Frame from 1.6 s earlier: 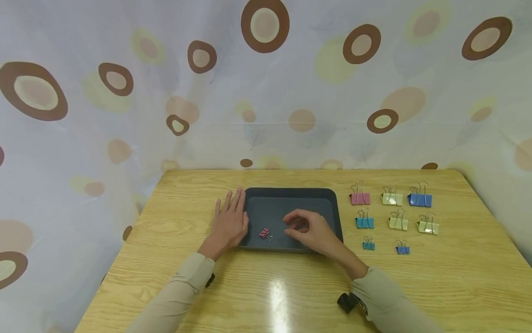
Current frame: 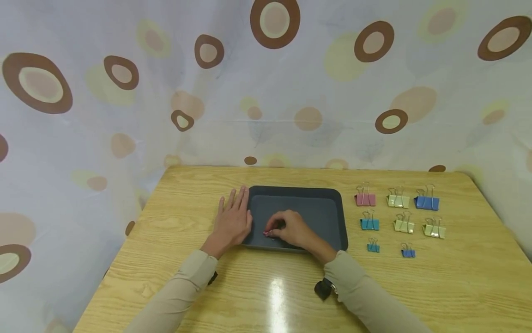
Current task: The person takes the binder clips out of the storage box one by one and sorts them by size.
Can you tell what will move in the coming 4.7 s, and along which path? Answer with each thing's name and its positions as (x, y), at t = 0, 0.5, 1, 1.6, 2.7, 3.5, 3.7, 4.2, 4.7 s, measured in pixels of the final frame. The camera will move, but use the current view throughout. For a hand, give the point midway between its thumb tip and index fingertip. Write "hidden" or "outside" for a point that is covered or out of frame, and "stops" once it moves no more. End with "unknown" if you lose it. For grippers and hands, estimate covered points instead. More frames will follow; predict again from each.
small pink binder clip: (268, 233) (271, 229) (282, 225) (290, 224) (329, 229) (384, 238) (401, 239) (427, 241) (434, 252)
right hand: (274, 229) (277, 224) (288, 217) (295, 220) (332, 229) (389, 235) (405, 236) (432, 239) (437, 249)

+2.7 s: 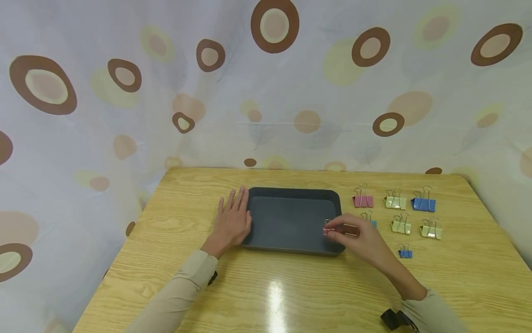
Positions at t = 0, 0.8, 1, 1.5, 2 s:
small pink binder clip: (327, 229) (381, 238) (398, 239) (424, 242) (431, 252)
right hand: (331, 229) (386, 235) (402, 236) (428, 240) (434, 249)

